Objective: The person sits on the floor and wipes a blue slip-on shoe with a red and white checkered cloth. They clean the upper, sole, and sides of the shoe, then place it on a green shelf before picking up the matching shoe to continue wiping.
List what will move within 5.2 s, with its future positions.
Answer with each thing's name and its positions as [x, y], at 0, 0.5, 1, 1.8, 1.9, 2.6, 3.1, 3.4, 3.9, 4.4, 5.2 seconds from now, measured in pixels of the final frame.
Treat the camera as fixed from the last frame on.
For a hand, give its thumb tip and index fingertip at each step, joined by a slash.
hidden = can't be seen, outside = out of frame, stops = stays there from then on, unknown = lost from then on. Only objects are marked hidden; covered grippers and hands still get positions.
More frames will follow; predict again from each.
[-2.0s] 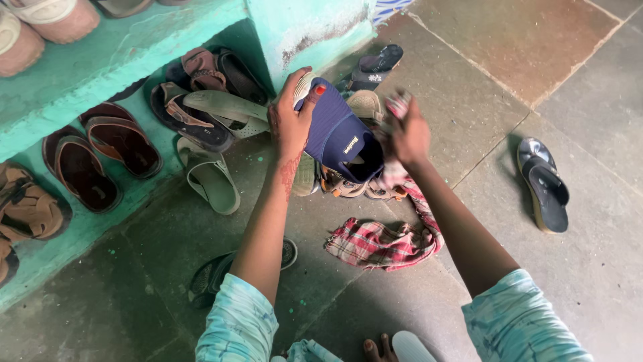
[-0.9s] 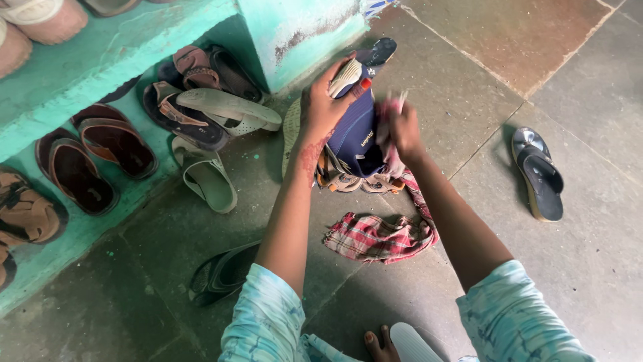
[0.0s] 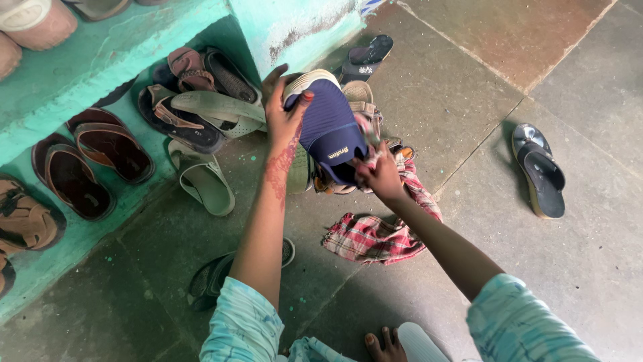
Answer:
navy blue slip-on shoe: [328, 127] [301, 121] [315, 96] [338, 105] [338, 103] [333, 93] [316, 119] [319, 122] [314, 126] [307, 135] [313, 161]
red and white checkered cloth: [404, 206] [389, 186] [393, 177] [386, 176] [389, 172] [410, 174] [374, 142] [381, 186] [378, 166] [391, 180] [391, 163]
left hand: [312, 94]/[297, 77] [328, 137]/[297, 115] [333, 150]/[316, 124] [366, 146]/[311, 136] [361, 145]/[310, 135] [336, 130]/[307, 100] [293, 127]/[308, 93] [291, 142]/[309, 117] [312, 171]/[287, 140] [310, 167]/[292, 135] [320, 178]/[315, 142]
right hand: [356, 165]/[375, 131] [340, 211]/[335, 189] [336, 172]/[340, 136] [412, 136]/[423, 129] [427, 131]/[441, 126] [466, 110]/[461, 108] [364, 89]/[352, 73] [353, 140]/[348, 109] [411, 88]/[392, 92] [328, 146]/[317, 118] [345, 153]/[329, 142]

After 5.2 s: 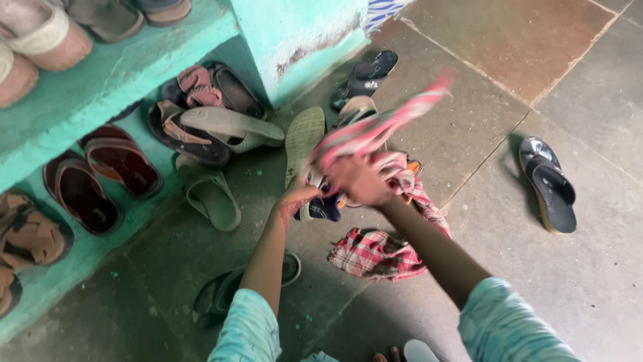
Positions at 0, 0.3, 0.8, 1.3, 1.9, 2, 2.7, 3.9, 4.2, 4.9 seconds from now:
navy blue slip-on shoe: [320, 179] [343, 157] [335, 171] [329, 174] [332, 178] [333, 173] [343, 170] [324, 169] [324, 180] [315, 187]
red and white checkered cloth: [397, 181] [393, 195] [402, 199] [399, 190] [397, 185] [397, 190] [395, 221] [402, 193] [398, 183] [393, 180]
left hand: [327, 196]/[321, 160] [324, 198]/[321, 163] [321, 196]/[322, 164] [321, 196]/[320, 165] [322, 194]/[320, 161] [323, 192]/[321, 159] [316, 207]/[319, 171] [329, 188]/[330, 186] [336, 194]/[335, 191] [334, 195]/[331, 189]
right hand: [351, 171]/[335, 161] [393, 147]/[397, 126] [358, 174]/[345, 163] [351, 161]/[335, 143] [348, 163]/[324, 148] [349, 148]/[331, 130] [389, 143]/[383, 121] [362, 143]/[355, 128] [341, 166]/[322, 156] [347, 167]/[324, 155]

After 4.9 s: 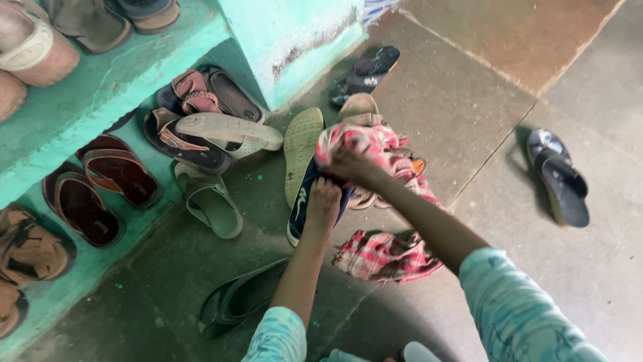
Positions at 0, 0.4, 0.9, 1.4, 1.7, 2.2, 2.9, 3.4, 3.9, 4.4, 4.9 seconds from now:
navy blue slip-on shoe: [318, 183] [331, 172] [324, 172] [331, 170] [332, 168] [342, 156] [334, 152] [343, 158] [339, 166] [344, 160] [342, 166]
red and white checkered cloth: [397, 176] [406, 184] [405, 178] [401, 184] [406, 178] [422, 194] [408, 183] [407, 177] [408, 178] [416, 194] [403, 182]
left hand: [337, 191]/[334, 185] [336, 191]/[335, 183] [335, 192]/[336, 186] [339, 193]/[338, 187] [338, 190]/[337, 184] [319, 154]/[325, 141] [350, 185]/[333, 171] [355, 198]/[355, 195] [354, 198]/[356, 194] [354, 204]/[358, 194] [356, 198]/[356, 195]
right hand: [350, 162]/[326, 151] [363, 146]/[337, 125] [364, 165]/[341, 150] [359, 139]/[346, 117] [370, 144]/[359, 123] [468, 142]/[466, 126] [362, 176]/[349, 149] [361, 126]/[362, 102] [347, 153]/[335, 137] [368, 164]/[375, 140] [357, 134]/[348, 117]

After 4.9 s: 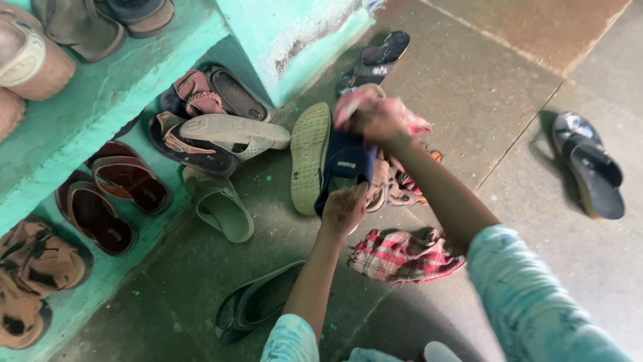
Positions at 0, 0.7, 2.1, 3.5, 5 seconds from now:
navy blue slip-on shoe: [348, 163] [351, 155] [352, 151] [351, 153] [345, 150]
left hand: [364, 195]/[363, 192] [363, 192]/[360, 193] [364, 201]/[368, 187] [367, 198]/[370, 186] [359, 189]/[349, 176]
right hand: [362, 128]/[352, 112] [397, 119]/[387, 92] [420, 116]/[424, 113] [449, 99]/[438, 111] [388, 174]/[382, 178]

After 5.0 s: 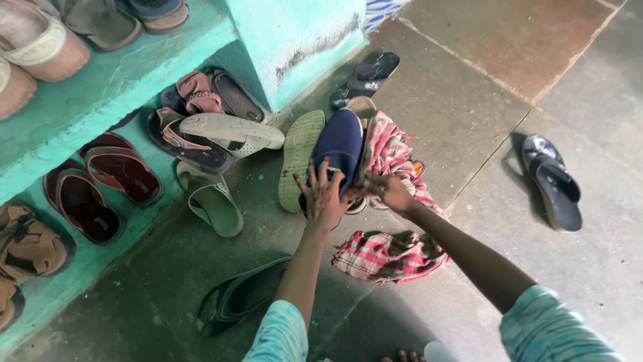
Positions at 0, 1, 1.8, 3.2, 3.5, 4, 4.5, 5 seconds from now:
navy blue slip-on shoe: [337, 153] [322, 171] [324, 168] [327, 121] [353, 158] [348, 157] [323, 181] [329, 174]
red and white checkered cloth: [402, 181] [399, 180] [406, 192] [420, 199] [427, 203] [424, 197] [416, 190] [400, 191]
left hand: [349, 190]/[340, 178] [317, 185]/[308, 171] [332, 223]/[316, 187] [377, 144]/[369, 111] [372, 191]/[362, 133] [363, 173]/[350, 124] [376, 184]/[357, 133] [379, 184]/[364, 134]
right hand: [375, 178]/[370, 181] [324, 172]/[316, 145] [416, 152]/[413, 139] [391, 116]/[399, 86] [400, 121]/[394, 105] [458, 111]/[456, 101] [387, 154]/[382, 131] [397, 145]/[395, 135]

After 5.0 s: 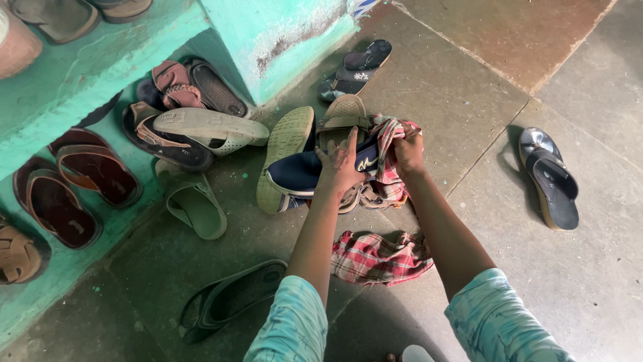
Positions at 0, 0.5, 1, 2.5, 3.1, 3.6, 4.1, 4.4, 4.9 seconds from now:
navy blue slip-on shoe: [316, 169] [311, 176] [332, 169] [326, 155] [337, 162] [324, 169] [336, 149] [326, 147] [329, 152]
red and white checkered cloth: [390, 186] [400, 194] [410, 196] [378, 184] [393, 195] [372, 168] [399, 196] [384, 173] [408, 189]
left hand: [368, 179]/[353, 127] [368, 181]/[346, 131] [366, 185]/[344, 134] [334, 203]/[314, 170] [338, 208]/[308, 168] [333, 201]/[312, 171] [331, 200]/[307, 169] [332, 197]/[308, 170] [303, 208]/[282, 153]
right hand: [388, 138]/[385, 127] [371, 168]/[385, 123] [439, 122]/[430, 123] [357, 157]/[357, 125] [385, 145]/[385, 121] [372, 167]/[362, 145] [391, 152]/[395, 122] [353, 130]/[358, 110] [433, 179]/[438, 180]

